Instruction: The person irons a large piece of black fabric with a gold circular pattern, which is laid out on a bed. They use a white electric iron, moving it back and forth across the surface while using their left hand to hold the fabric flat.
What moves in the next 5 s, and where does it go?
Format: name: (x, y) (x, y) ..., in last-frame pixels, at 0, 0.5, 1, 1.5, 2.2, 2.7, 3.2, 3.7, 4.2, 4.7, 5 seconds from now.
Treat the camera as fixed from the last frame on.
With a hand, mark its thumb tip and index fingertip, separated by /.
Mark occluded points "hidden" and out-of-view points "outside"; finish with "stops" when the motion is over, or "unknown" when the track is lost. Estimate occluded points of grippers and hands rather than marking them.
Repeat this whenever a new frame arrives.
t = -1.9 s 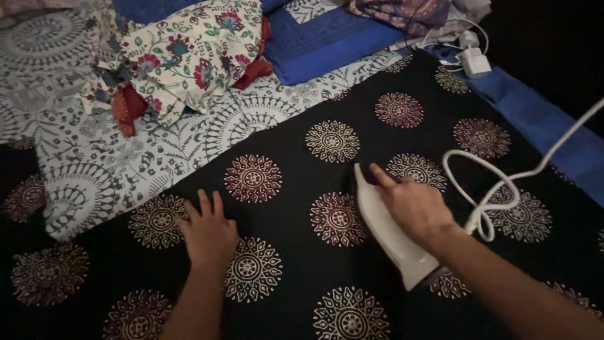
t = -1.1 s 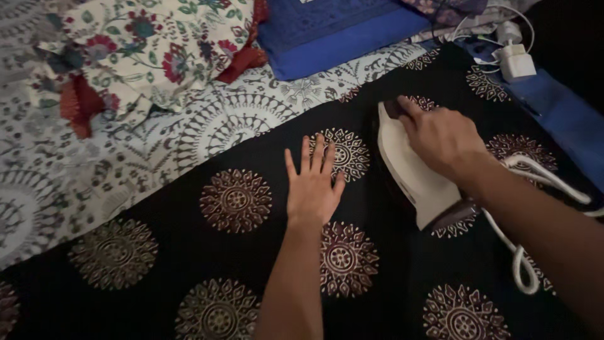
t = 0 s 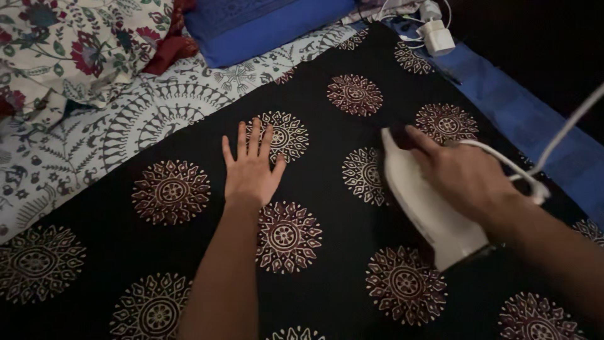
white and purple electric iron: (434, 202) (417, 154) (399, 104) (445, 151) (413, 102) (405, 120) (414, 185) (372, 131) (357, 115) (378, 209) (375, 273)
left hand: (281, 156)/(268, 124) (283, 154)/(268, 123) (283, 156)/(269, 123) (278, 159)/(267, 125) (283, 156)/(271, 123) (281, 156)/(269, 122) (266, 174)/(250, 143) (261, 178)/(245, 145) (255, 180)/(238, 147) (229, 222)/(204, 188) (184, 247)/(160, 214)
right hand: (420, 157)/(413, 125) (403, 112)/(404, 84) (377, 58)/(388, 45) (421, 110)/(424, 93) (386, 71)/(412, 62) (379, 76)/(403, 73) (386, 147)/(412, 142) (348, 95)/(375, 92) (332, 88)/(355, 72) (345, 170)/(378, 159) (331, 236)/(361, 218)

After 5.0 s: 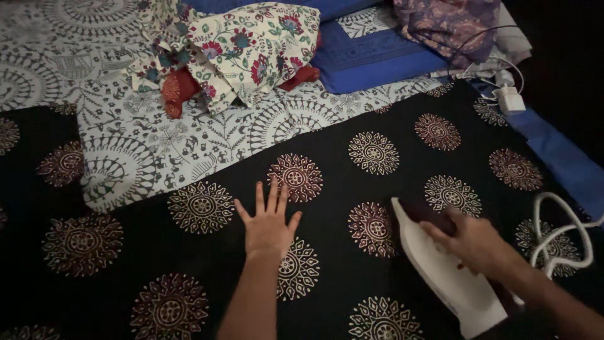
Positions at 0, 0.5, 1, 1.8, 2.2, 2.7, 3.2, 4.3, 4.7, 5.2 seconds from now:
white and purple electric iron: (453, 265) (418, 226) (383, 171) (393, 216) (416, 285) (391, 257) (354, 188) (389, 295) (337, 255) (286, 206)
left hand: (298, 212)/(284, 185) (278, 205)/(270, 176) (272, 203)/(269, 178) (267, 217)/(252, 188) (252, 242)/(231, 210) (262, 234)/(253, 205) (246, 200)/(237, 174) (215, 241)/(205, 214) (212, 244)/(200, 217) (209, 242)/(197, 215)
right hand: (423, 228)/(444, 224) (393, 191)/(420, 187) (359, 139)/(384, 142) (364, 181)/(390, 179) (384, 245)/(413, 242) (363, 219)/(393, 213) (326, 153)/(354, 155) (353, 261)/(379, 242) (303, 224)/(333, 206) (250, 170)/(283, 165)

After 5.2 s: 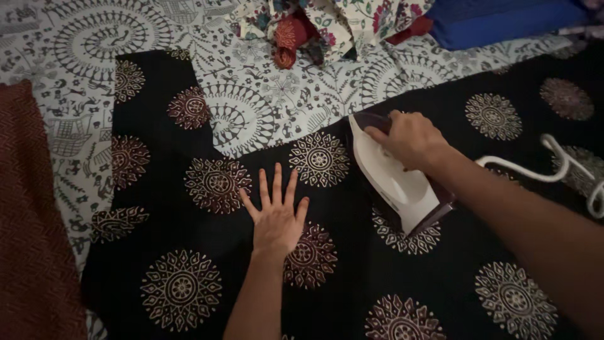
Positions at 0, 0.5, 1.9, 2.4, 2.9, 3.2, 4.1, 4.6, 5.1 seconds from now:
white and purple electric iron: (396, 174) (394, 185) (321, 179) (316, 176) (325, 272) (321, 271) (294, 228) (289, 297) (269, 238)
left hand: (305, 199)/(293, 171) (299, 214)/(282, 183) (259, 202)/(241, 173) (257, 203)/(243, 173) (244, 207)/(234, 176) (242, 209)/(235, 175) (235, 213)/(229, 180) (200, 234)/(176, 199) (195, 228)/(168, 196)
right hand: (365, 130)/(395, 130) (363, 142)/(381, 137) (283, 138)/(313, 140) (279, 136)/(286, 117) (287, 226)/(306, 195) (298, 228)/(302, 192) (261, 182)/(281, 158) (254, 250)/(273, 219) (237, 196)/(252, 170)

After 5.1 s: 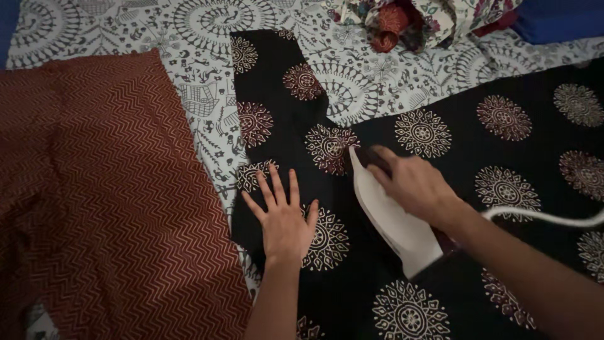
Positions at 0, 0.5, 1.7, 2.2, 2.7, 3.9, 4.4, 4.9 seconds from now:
white and purple electric iron: (399, 211) (387, 192) (404, 248) (360, 199) (362, 274) (329, 259) (302, 211) (322, 250)
left hand: (314, 200)/(289, 168) (311, 201)/(287, 169) (295, 205)/(275, 169) (291, 208)/(271, 172) (259, 204)/(254, 172) (244, 210)/(243, 177) stops
right hand: (371, 170)/(378, 148) (359, 150)/(368, 132) (373, 210)/(372, 176) (328, 164)/(333, 139) (323, 241)/(323, 203) (294, 238)/(299, 202) (267, 178)/(291, 160) (285, 217)/(305, 194)

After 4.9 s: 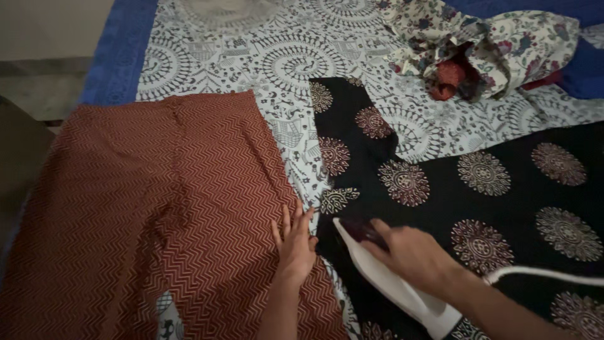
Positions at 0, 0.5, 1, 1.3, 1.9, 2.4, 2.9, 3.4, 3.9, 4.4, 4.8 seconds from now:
white and purple electric iron: (399, 275) (426, 328) (467, 316) outside (489, 323) (467, 271) (450, 238) (452, 227) (439, 227) (460, 271) (493, 306)
left hand: (314, 239)/(313, 208) (307, 236)/(304, 201) (372, 300)/(360, 265) (359, 311)/(344, 274) (388, 301)/(367, 264) (387, 267)/(365, 233) (379, 257)/(362, 227) (396, 263)/(381, 234) (387, 261)/(374, 231) (371, 264)/(361, 234) (363, 259)/(352, 229)
right hand: (366, 245)/(378, 225) (405, 308)/(411, 292) (441, 283)/(448, 259) (448, 338)/(446, 298) (460, 278)/(473, 256) (445, 229)/(461, 221) (431, 202)/(451, 193) (433, 193)/(434, 165) (423, 184)/(433, 165) (456, 231)/(440, 217) (481, 262)/(467, 252)

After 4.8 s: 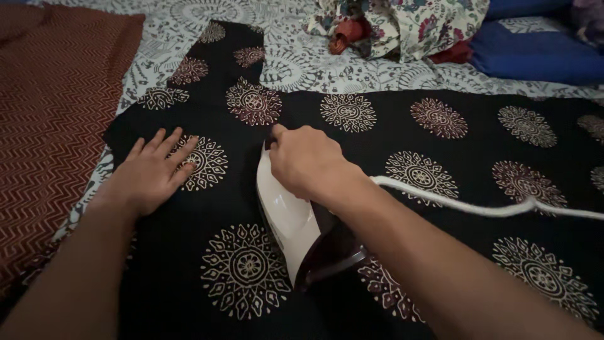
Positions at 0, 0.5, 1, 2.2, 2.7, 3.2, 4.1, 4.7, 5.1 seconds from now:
white and purple electric iron: (302, 214) (332, 238) (348, 333) (241, 226) outside (144, 321) (380, 331) (344, 256) (324, 225)
left hand: (192, 167)/(192, 137) (227, 168)/(220, 153) (182, 236)/(172, 199) (121, 255)/(114, 216) (31, 324)/outside outside outside/(35, 298) (199, 197)/(186, 175) (220, 209)/(200, 181)
right hand: (275, 142)/(280, 145) (294, 168)/(298, 154) (280, 272)/(276, 231) (174, 180)/(202, 157) outside/(151, 337) (9, 292)/(80, 243) (313, 272)/(338, 233) (296, 190)/(300, 165) (289, 160)/(286, 154)

